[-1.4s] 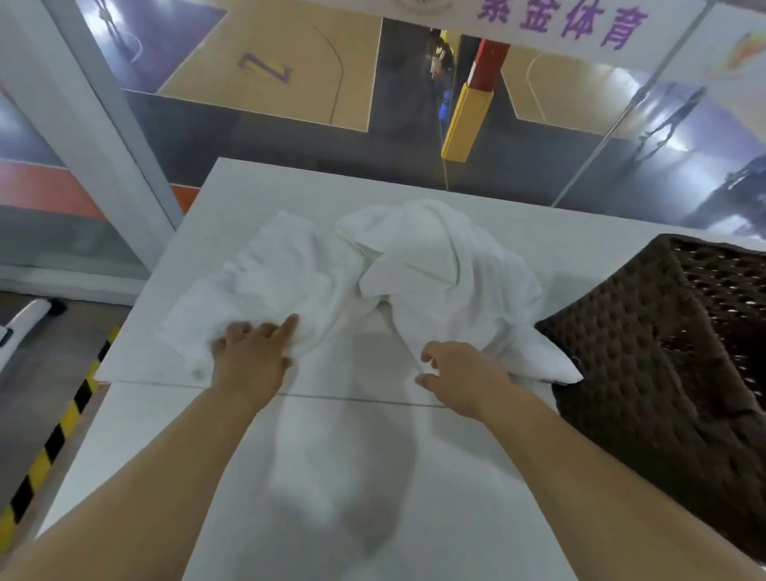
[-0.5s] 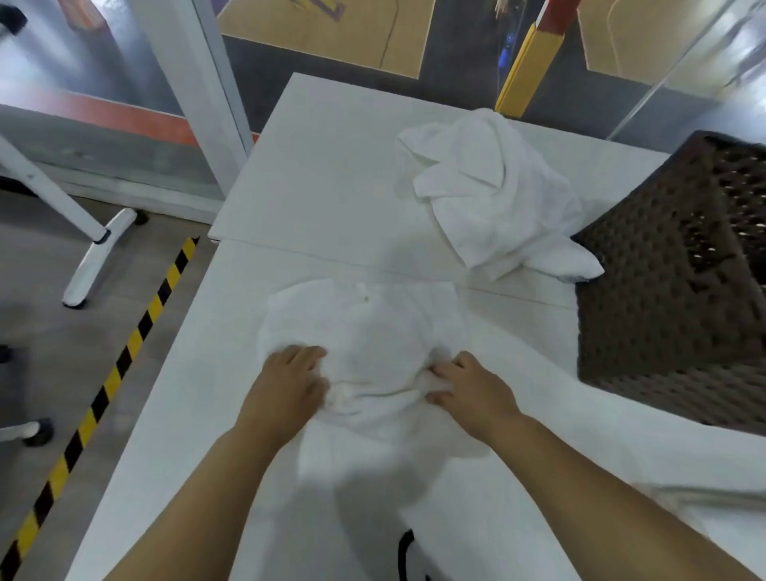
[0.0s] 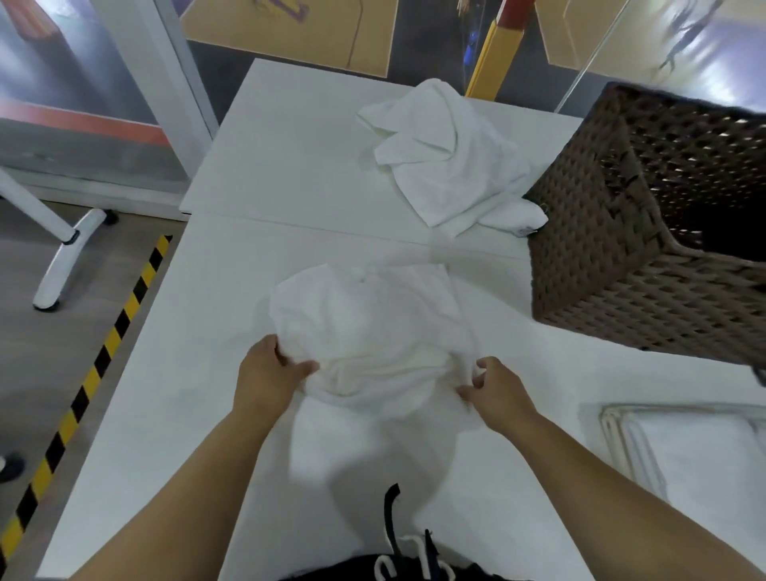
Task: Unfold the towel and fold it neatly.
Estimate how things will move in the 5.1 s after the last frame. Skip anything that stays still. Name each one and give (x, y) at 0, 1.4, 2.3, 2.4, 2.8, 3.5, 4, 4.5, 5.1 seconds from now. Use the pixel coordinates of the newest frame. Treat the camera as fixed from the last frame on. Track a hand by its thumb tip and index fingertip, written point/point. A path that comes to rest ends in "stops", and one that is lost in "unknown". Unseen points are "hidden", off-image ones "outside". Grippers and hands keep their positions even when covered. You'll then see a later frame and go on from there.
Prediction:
white towel with green lettering: (371, 338) (421, 292) (531, 467) (553, 539) outside outside outside (397, 510) (390, 375)
left hand: (314, 362)/(296, 357) (290, 256)/(267, 274) (175, 303)/(52, 160) (133, 369)/outside outside unknown
right hand: (457, 388)/(474, 369) (556, 256)/(559, 260) outside outside outside outside outside (574, 416)/(578, 421) (514, 333)/(517, 321)

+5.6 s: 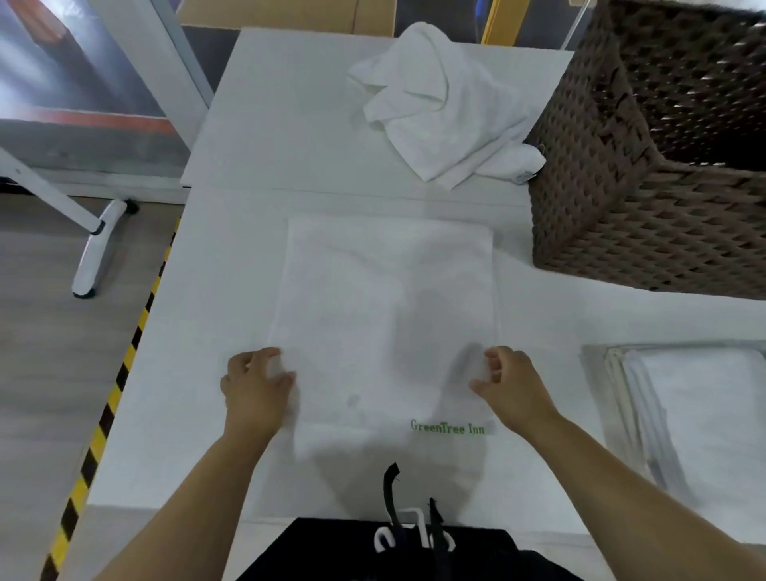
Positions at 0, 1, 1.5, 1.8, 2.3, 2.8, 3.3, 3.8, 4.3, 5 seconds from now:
white towel with green lettering: (389, 323) (394, 304) (393, 313) (392, 313) (391, 312) (391, 309) (410, 282) (411, 395) (428, 243) (400, 431)
left hand: (290, 375)/(277, 354) (284, 229)/(289, 238) (288, 354)/(280, 355) (295, 362)/(278, 370) (334, 416)/(327, 392) (291, 409)/(312, 386) (275, 252)/(301, 251) (266, 239)/(286, 241) (243, 269)/(274, 260) (292, 392)/(300, 381)
right hand: (470, 381)/(484, 356) (508, 248)/(505, 243) (495, 366)/(502, 365) (485, 378)/(503, 362) (436, 415)/(447, 380) (482, 415)/(468, 388) (560, 280)/(536, 274) (615, 295)/(595, 286) (617, 311)/(584, 291) (502, 409)/(499, 413)

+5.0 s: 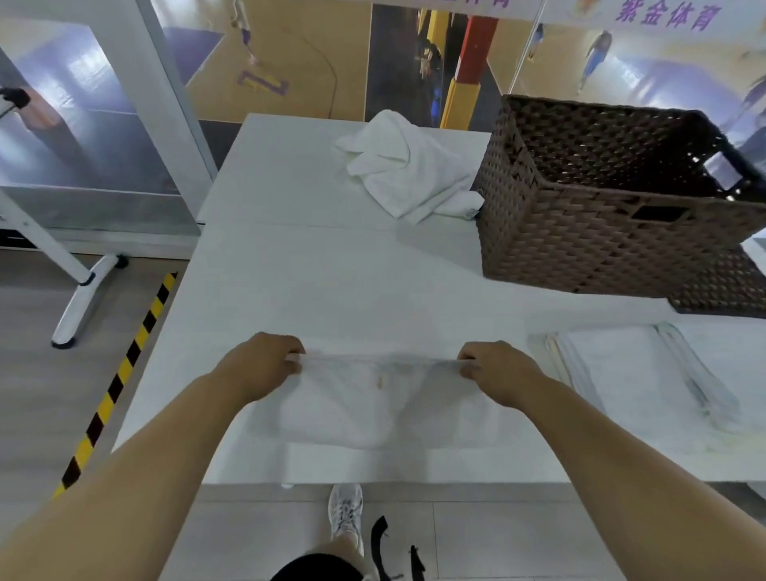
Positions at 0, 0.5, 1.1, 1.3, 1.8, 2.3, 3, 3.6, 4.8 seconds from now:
white towel with green lettering: (385, 399) (388, 399) (386, 355) (391, 359) (407, 372) (404, 344) (471, 329) (621, 409) (654, 386)
left hand: (297, 359)/(303, 355) (347, 335)/(354, 326) (356, 321)/(354, 328) (360, 303)/(347, 311) (378, 322)/(363, 327) (380, 289)/(377, 272) (461, 295)/(453, 279) (623, 336)/(603, 335) (388, 265)/(382, 272)
right hand: (463, 364)/(461, 369) (441, 351)/(442, 349) (431, 306)/(422, 275) (421, 316)/(443, 291) (442, 336)/(451, 345) (450, 312)/(455, 293) (521, 312)/(535, 300) (698, 333)/(696, 332) (440, 256)/(441, 245)

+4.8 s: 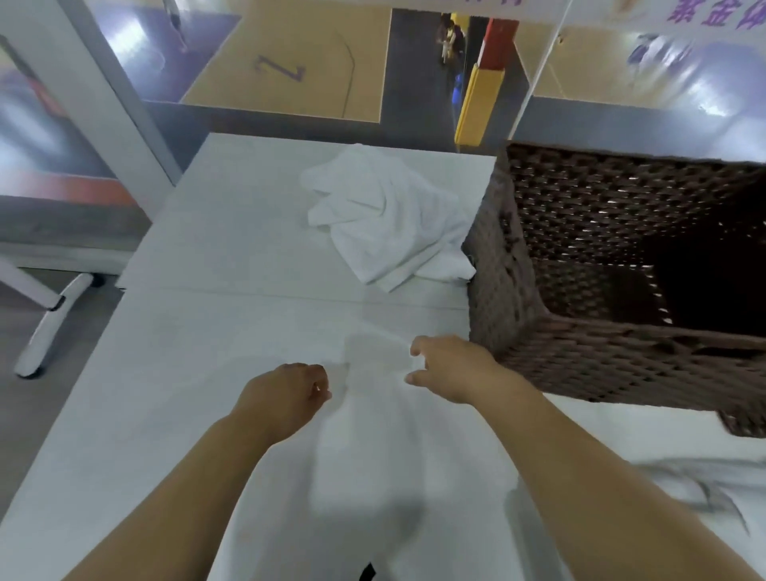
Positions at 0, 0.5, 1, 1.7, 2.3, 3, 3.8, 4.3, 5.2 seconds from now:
larger white embossed towel: (385, 218) (380, 216) (358, 259) (311, 366) (324, 385) (317, 402) (302, 427) (309, 473) outside
left hand: (330, 385)/(323, 390) (314, 282)/(312, 285) (317, 296)/(325, 279) (278, 428)/(259, 447) (273, 364)/(272, 337) (282, 369)/(252, 355) (203, 415)/(210, 426) (215, 402)/(189, 397) outside
right hand: (402, 373)/(410, 346) (394, 248)/(408, 224) (367, 317)/(356, 295) (377, 407)/(389, 392) (395, 408)/(415, 398) (391, 390)/(413, 371) (387, 426)/(390, 420) (422, 403)/(434, 388) (597, 550)/(624, 488)

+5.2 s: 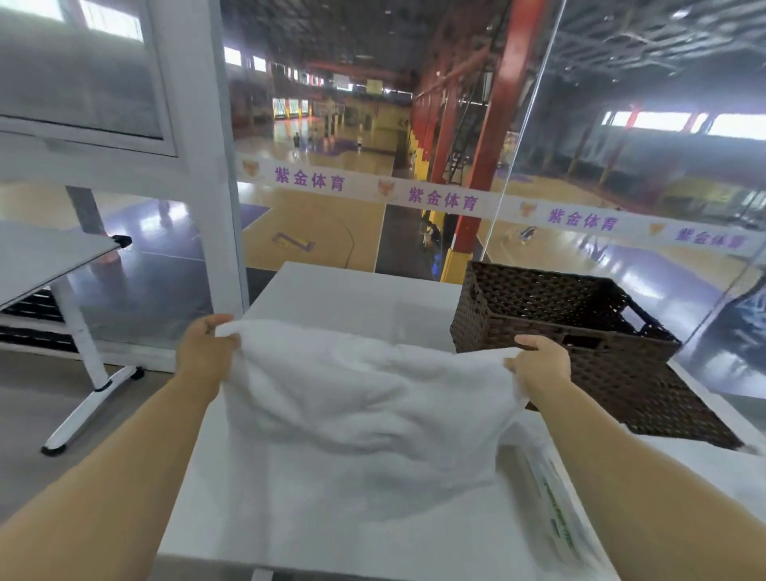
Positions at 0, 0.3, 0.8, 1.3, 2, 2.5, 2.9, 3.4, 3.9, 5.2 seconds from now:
larger white embossed towel: (365, 419) (368, 442) (364, 422) (370, 444) (350, 489) (348, 401) (346, 406) (349, 391) (350, 383) (347, 375)
left hand: (232, 333)/(229, 314) (196, 322)/(198, 305) (163, 298)/(159, 270) (153, 279)/(157, 278) (239, 373)/(241, 377) (277, 320)/(266, 309) (314, 365)/(307, 359) (320, 367)/(317, 348) (319, 375)/(318, 361) (263, 413)/(277, 403)
right hand: (508, 356)/(515, 338) (533, 365)/(533, 369) (580, 324)/(589, 295) (604, 317)/(608, 325) (482, 401)/(486, 404) (436, 342)/(448, 335) (398, 379)/(405, 369) (388, 376)/(397, 354) (384, 378)/(393, 361) (412, 454)/(397, 431)

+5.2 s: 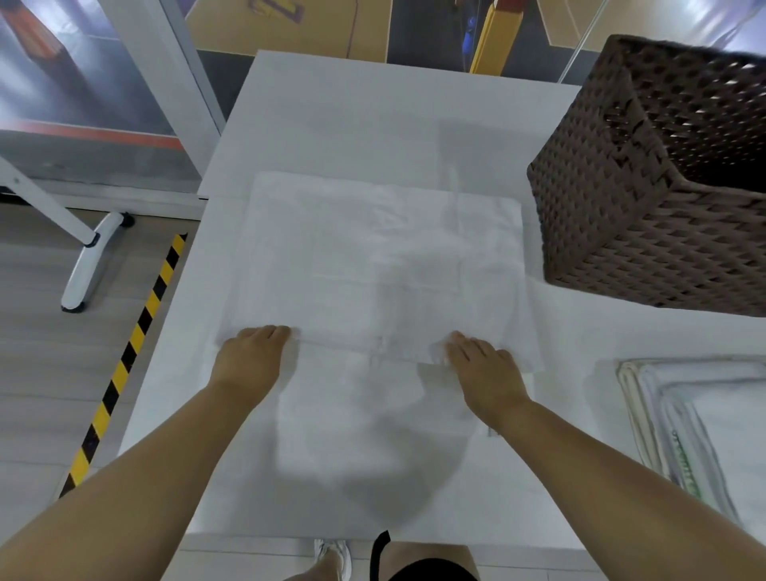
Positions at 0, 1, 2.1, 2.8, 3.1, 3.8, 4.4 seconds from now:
larger white embossed towel: (381, 276) (374, 306) (374, 306) (376, 303) (376, 304) (373, 299) (375, 284)
left hand: (265, 342)/(284, 319) (258, 411)/(273, 403) (299, 428)/(270, 415) (318, 424)/(287, 394) (314, 402)/(297, 397) (291, 371)/(277, 382) (224, 306)/(269, 283)
right hand: (477, 383)/(455, 347) (488, 445)/(470, 423) (433, 437)/(458, 411) (452, 416)/(466, 415) (433, 413)/(457, 404) (474, 446)/(473, 421) (527, 315)/(527, 317)

